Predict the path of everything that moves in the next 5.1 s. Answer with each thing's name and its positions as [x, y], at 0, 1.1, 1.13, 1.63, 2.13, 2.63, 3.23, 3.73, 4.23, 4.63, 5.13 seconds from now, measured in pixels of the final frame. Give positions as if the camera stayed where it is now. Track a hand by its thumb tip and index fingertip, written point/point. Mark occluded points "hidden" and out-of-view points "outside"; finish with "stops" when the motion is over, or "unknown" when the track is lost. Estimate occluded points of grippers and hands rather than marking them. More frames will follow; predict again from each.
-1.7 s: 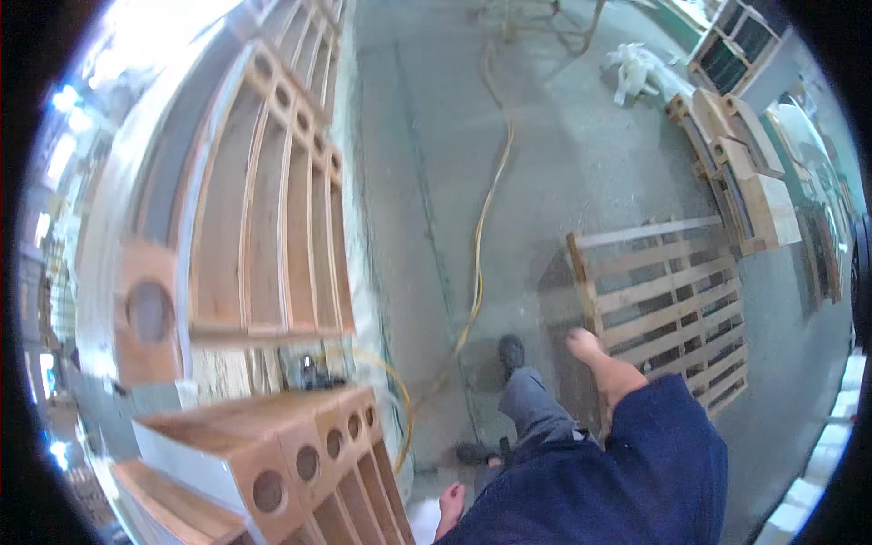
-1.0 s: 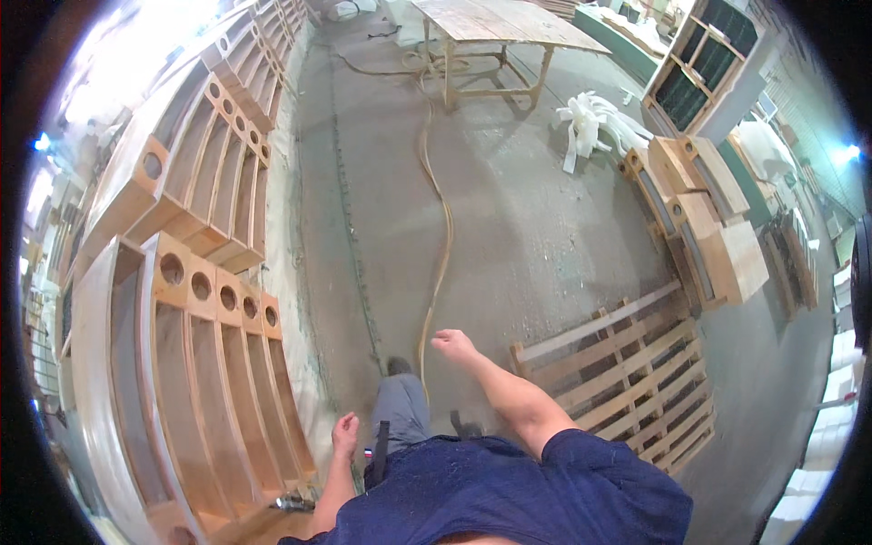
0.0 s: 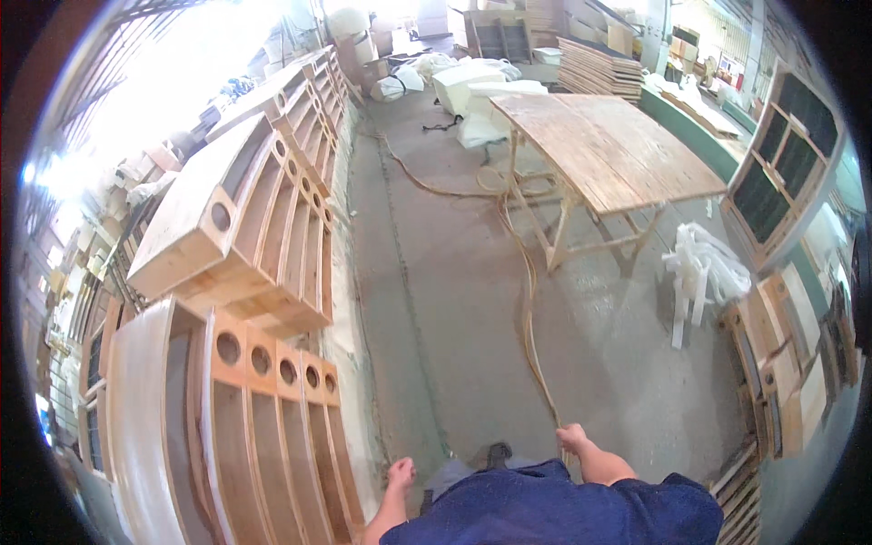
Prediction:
left hand: [409, 457]/[411, 460] [410, 242]/[411, 248] [409, 246]/[408, 251] [395, 153]/[398, 158] [391, 179]/[390, 186] [402, 158]/[402, 164] [380, 135]/[381, 140] [394, 140]/[393, 146] [424, 104]/[422, 108] [434, 97]/[434, 100] [482, 61]/[483, 68]
right hand: [556, 433]/[560, 441] [503, 182]/[506, 187] [501, 176]/[504, 181] [510, 161]/[513, 166] [485, 139]/[488, 145] [498, 128]/[499, 132] [468, 135]/[469, 141] [473, 95]/[478, 98] [475, 91]/[481, 87] [491, 72]/[493, 74] [484, 62]/[484, 65]

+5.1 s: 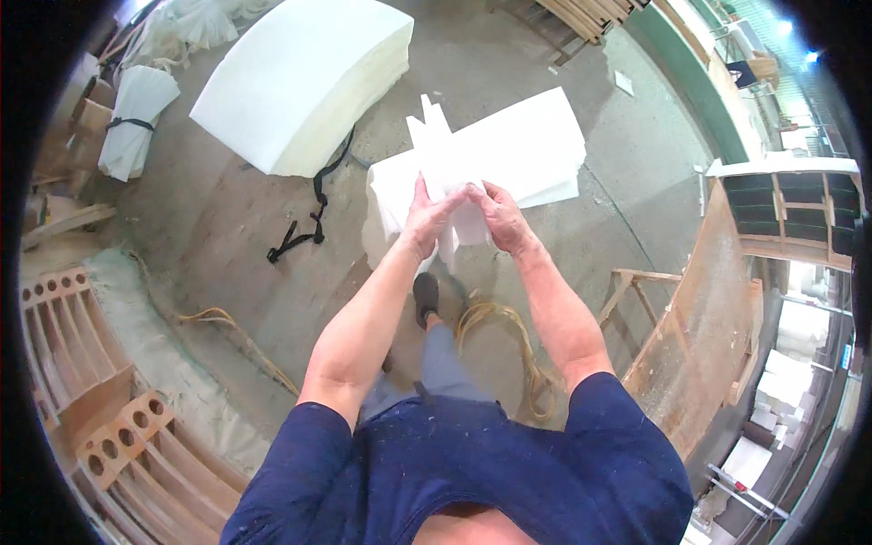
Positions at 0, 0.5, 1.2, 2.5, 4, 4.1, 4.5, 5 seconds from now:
bundle of white foam sheets: [444, 177] [486, 176] [323, 237] [259, 428] [112, 510] [109, 512] [55, 370] hidden
white foam sheet: hidden hidden hidden hidden [124, 331] [121, 329] [68, 351] hidden
left hand: [458, 187]/[435, 170] [465, 199]/[469, 193] [262, 239]/[279, 223] [244, 470]/[253, 457] [174, 530]/[164, 511] [167, 534]/[159, 510] [86, 335]/[95, 330] [53, 385]/[59, 393]
right hand: [469, 188]/[458, 184] [497, 188]/[506, 169] [623, 171]/[581, 168] [430, 199]/[437, 195] [94, 269]/[96, 278] [83, 255]/[84, 266] [49, 333]/[51, 346] unknown

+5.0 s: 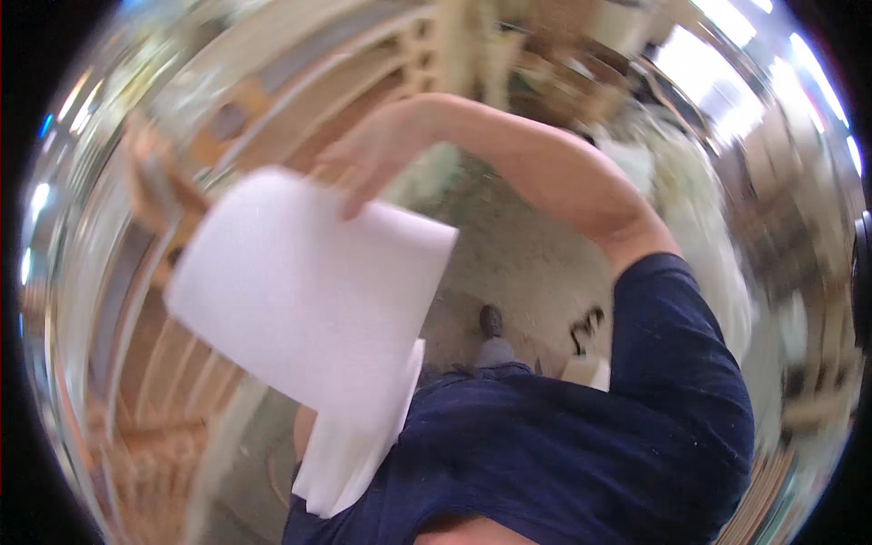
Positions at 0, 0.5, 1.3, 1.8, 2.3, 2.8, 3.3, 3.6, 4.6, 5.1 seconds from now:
bundle of white foam sheets: [357, 447] [419, 348] [285, 251] [277, 253] [256, 259] [260, 266] [288, 269] [256, 254] [319, 170] [364, 101]
white foam sheet: [313, 286] [219, 72] [229, 49] [232, 54] [232, 47] [235, 53] [254, 63] [253, 59] [271, 43] [286, 31]
left hand: [255, 271]/[247, 262] [190, 251]/[192, 256] [161, 147]/[165, 161] [174, 144]/[175, 166] [173, 142]/[173, 166] [179, 148]/[176, 167] [176, 126]/[161, 137] [221, 98]/[200, 103] [287, 43]/[254, 49] [364, 8]/[333, 2]

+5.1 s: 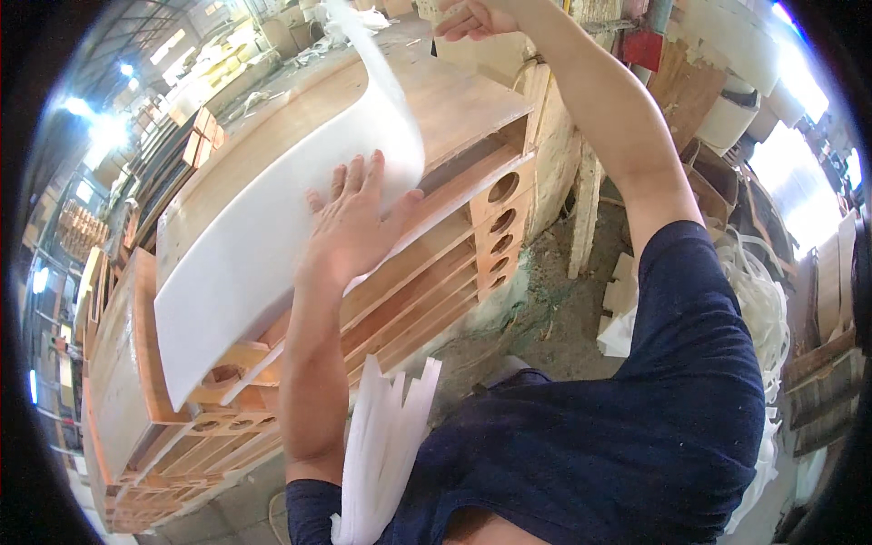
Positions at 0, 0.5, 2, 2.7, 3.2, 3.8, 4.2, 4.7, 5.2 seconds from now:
bundle of white foam sheets: [381, 447] [520, 336] [539, 321] [443, 422] [394, 487] [307, 525] [292, 507] [348, 494] outside
white foam sheet: [293, 211] [371, 157] [385, 153] [355, 173] [297, 211] [279, 230] [289, 213] [282, 222] [230, 254]
left hand: [415, 198]/[369, 156] [481, 135]/[473, 90] [433, 137]/[386, 124] [394, 188]/[351, 155] [301, 256]/[258, 232] [196, 360]/[176, 340] [189, 365]/[169, 345] [181, 364]/[154, 350] [203, 427]/[183, 426]
right hand: outside/[439, 12] [452, 59]/[433, 36] [429, 96]/[412, 79] [454, 149]/[428, 97] [350, 215]/[342, 154] [195, 373]/[174, 314] [306, 223]/[330, 160] [484, 103]/[485, 81] outside/[213, 535]

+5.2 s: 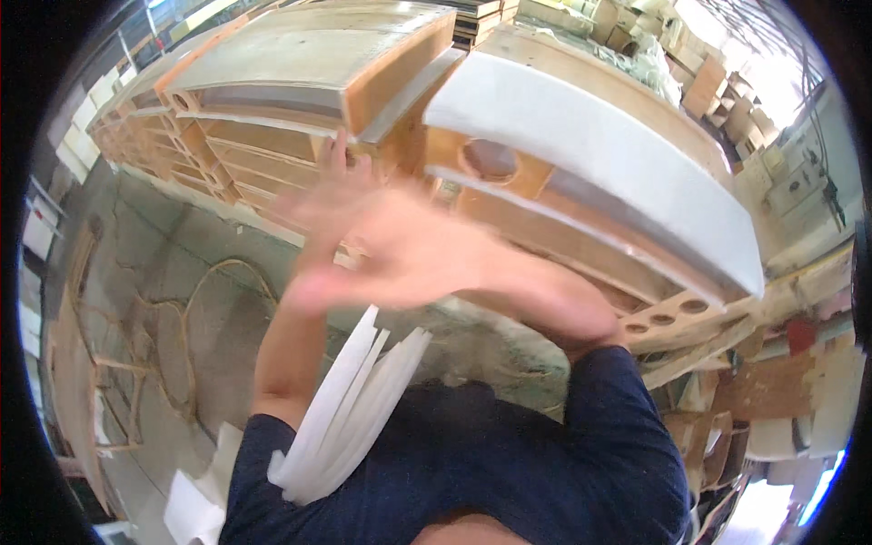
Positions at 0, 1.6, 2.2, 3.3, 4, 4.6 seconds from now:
bundle of white foam sheets: [343, 409] [107, 310] [126, 229] [142, 181] [151, 173] [141, 159]
white foam sheet: hidden [75, 230] [143, 78] [225, 46] [225, 50] [241, 58]
left hand: [370, 161]/[346, 134] [67, 245]/[67, 247] [115, 125]/[119, 118] [187, 70]/[198, 62] [199, 53]/[211, 43] [202, 81]/[223, 59]
right hand: [312, 303]/[294, 240] [73, 212]/[77, 192] outside outside outside [291, 16]/[317, 16]

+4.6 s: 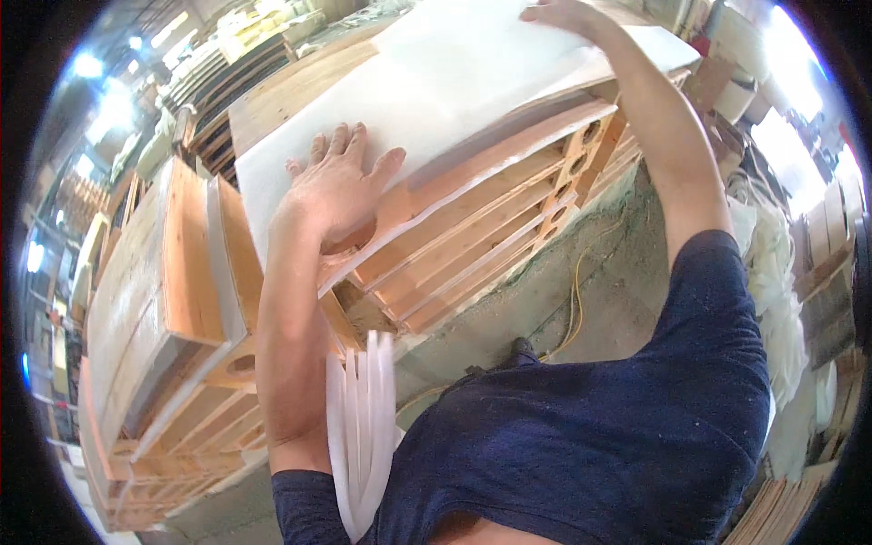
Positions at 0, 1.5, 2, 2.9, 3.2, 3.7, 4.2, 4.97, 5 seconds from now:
bundle of white foam sheets: [361, 429] [639, 198] [645, 187] [591, 210] [581, 192] [589, 213] [591, 256] [426, 412] [418, 416]
white foam sheet: [416, 102] [558, 59] [553, 60] [543, 74] [553, 68] [539, 79] [506, 87] [438, 106] [435, 109]
left hand: [394, 161]/[351, 130] [604, 78]/[610, 52] [597, 82]/[602, 67] [546, 14]/[524, 23] [539, 22]/[519, 26] [525, 34]/[515, 31] [482, 61]/[440, 53] [279, 201]/[254, 189] [283, 204]/[260, 186]
right hand: [526, 18]/[534, 20] [589, 13]/[580, 23] [579, 43]/[573, 43] [575, 18]/[569, 23] [594, 62]/[574, 38] [573, 46]/[550, 28] [558, 46]/[541, 27] [374, 114]/[366, 88] [342, 143]/[331, 115]

